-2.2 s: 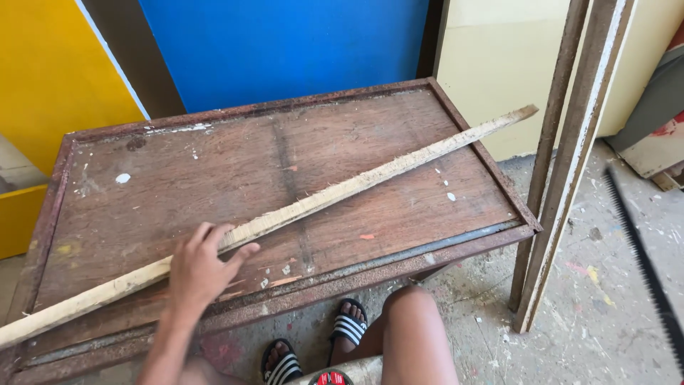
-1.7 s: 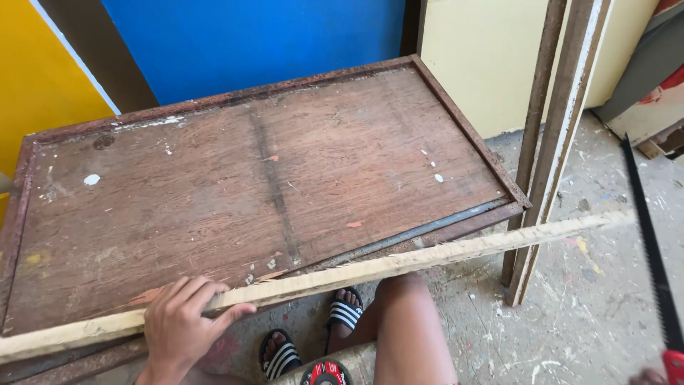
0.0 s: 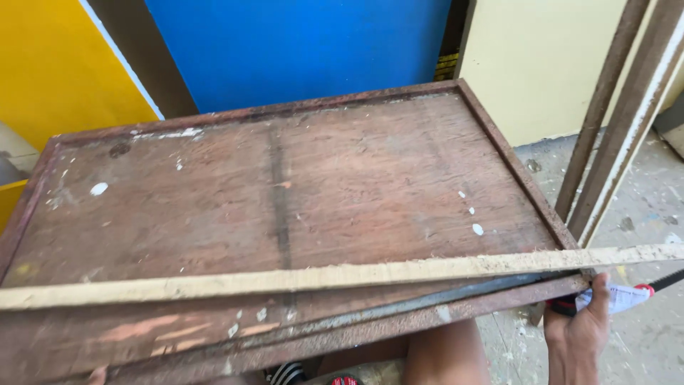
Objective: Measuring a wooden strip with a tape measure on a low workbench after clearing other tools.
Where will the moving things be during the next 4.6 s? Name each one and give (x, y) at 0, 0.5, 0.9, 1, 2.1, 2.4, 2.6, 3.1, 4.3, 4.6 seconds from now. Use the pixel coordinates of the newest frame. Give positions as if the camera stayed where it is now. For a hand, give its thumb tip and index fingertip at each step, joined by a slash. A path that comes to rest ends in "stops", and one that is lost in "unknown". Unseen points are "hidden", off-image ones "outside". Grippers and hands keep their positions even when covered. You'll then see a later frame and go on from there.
long pale wooden strip: (331, 277) (331, 277) (331, 277) (342, 265) (336, 252) (337, 248) (358, 238) (262, 256) (297, 272) (297, 272)
red and black hand saw: (660, 283) (643, 283) (681, 298) outside (650, 261) (660, 260) (682, 259) (551, 284) (313, 179) (313, 179)
white paper slip: (611, 298) (596, 305) (610, 311) (616, 314) (595, 296) (598, 301) (621, 304) (541, 360) (359, 210) (334, 219)
right hand: (603, 279)/(595, 269) (588, 288)/(579, 283) (615, 296)/(605, 295) (609, 296)/(609, 298) (583, 283)/(584, 280) (586, 286)/(591, 278) (606, 284)/(606, 282) (537, 353)/(535, 323) (371, 190)/(356, 188) (350, 214)/(359, 198)

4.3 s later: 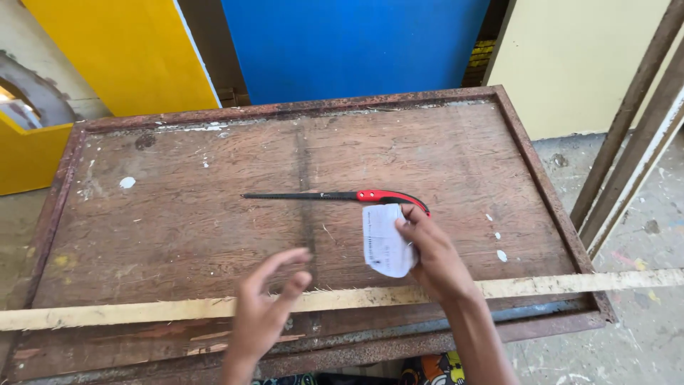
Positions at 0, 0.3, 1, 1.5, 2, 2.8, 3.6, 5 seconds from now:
white paper slip: (387, 240) (359, 244) (342, 246) (348, 229) (319, 257) (348, 267) (345, 264) (299, 252)
left hand: (307, 278)/(311, 252) (344, 248)/(342, 242) (310, 243)/(318, 240) (307, 259)/(330, 240) (301, 243)/(316, 240) (333, 270)/(333, 259) (331, 275)/(313, 271) (281, 263)/(283, 231)
right hand: (402, 221)/(385, 215) (376, 241)/(386, 222) (366, 259)/(367, 239) (373, 259)/(377, 239) (356, 269)/(356, 223) (381, 240)/(382, 204) (372, 252)/(370, 228) outside

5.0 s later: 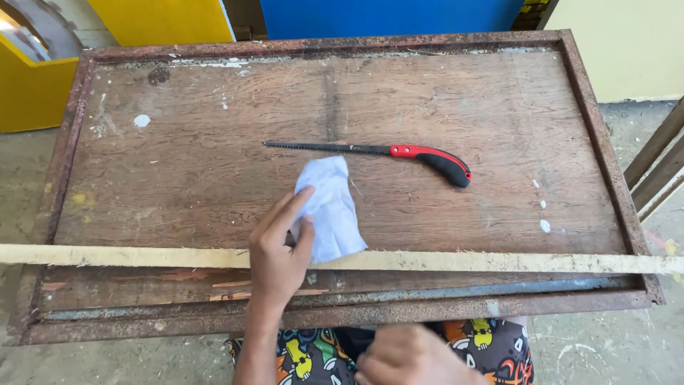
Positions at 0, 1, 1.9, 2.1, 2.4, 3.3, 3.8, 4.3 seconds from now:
white paper slip: (328, 211) (533, 131) (514, 133) stops
left hand: (307, 221)/(311, 186) (500, 142)/(529, 101) (500, 159)/(497, 136) (498, 160)/(495, 135) (496, 159)/(493, 134) (477, 147)/(486, 135) (475, 145)/(488, 128) (475, 145)/(487, 123)

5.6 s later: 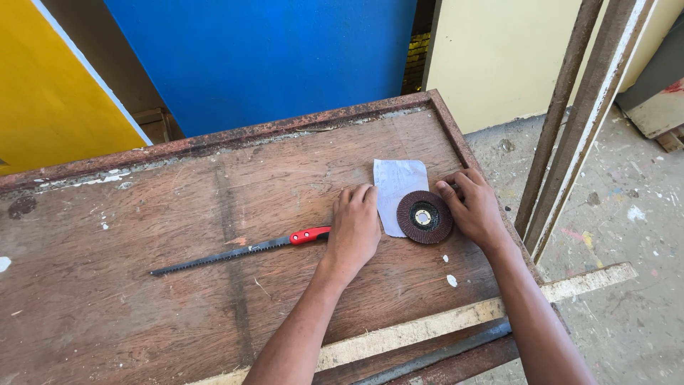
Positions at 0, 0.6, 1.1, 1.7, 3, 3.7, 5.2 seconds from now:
long pale wooden strip: (230, 379) (256, 376) (247, 371) (229, 384) outside outside outside
red and black hand saw: (269, 244) (269, 244) (269, 244) (269, 244) (269, 244) (269, 244) (418, 340)
left hand: (372, 213)/(376, 191) (354, 361)/(344, 342) (351, 362)/(339, 342) (354, 363)/(340, 339) outside outside (357, 352)/(343, 326)
right hand: (439, 185)/(444, 186) (445, 186)/(449, 186) (554, 284)/(603, 232) (533, 310)/(582, 229) (485, 303)/(431, 272) (376, 358)/(390, 323) outside

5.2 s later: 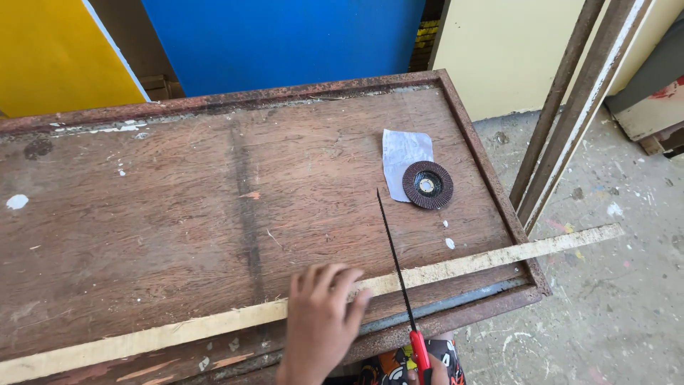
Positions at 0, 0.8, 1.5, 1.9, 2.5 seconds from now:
long pale wooden strip: (230, 320) (241, 313) (246, 314) stops
red and black hand saw: (408, 310) (405, 300) (420, 301) (417, 313) (415, 326)
left hand: (367, 290)/(355, 270) (383, 286)/(367, 276) stops
right hand: (413, 373)/(416, 358) (410, 364)/(421, 349) (413, 360)/(424, 332) unknown

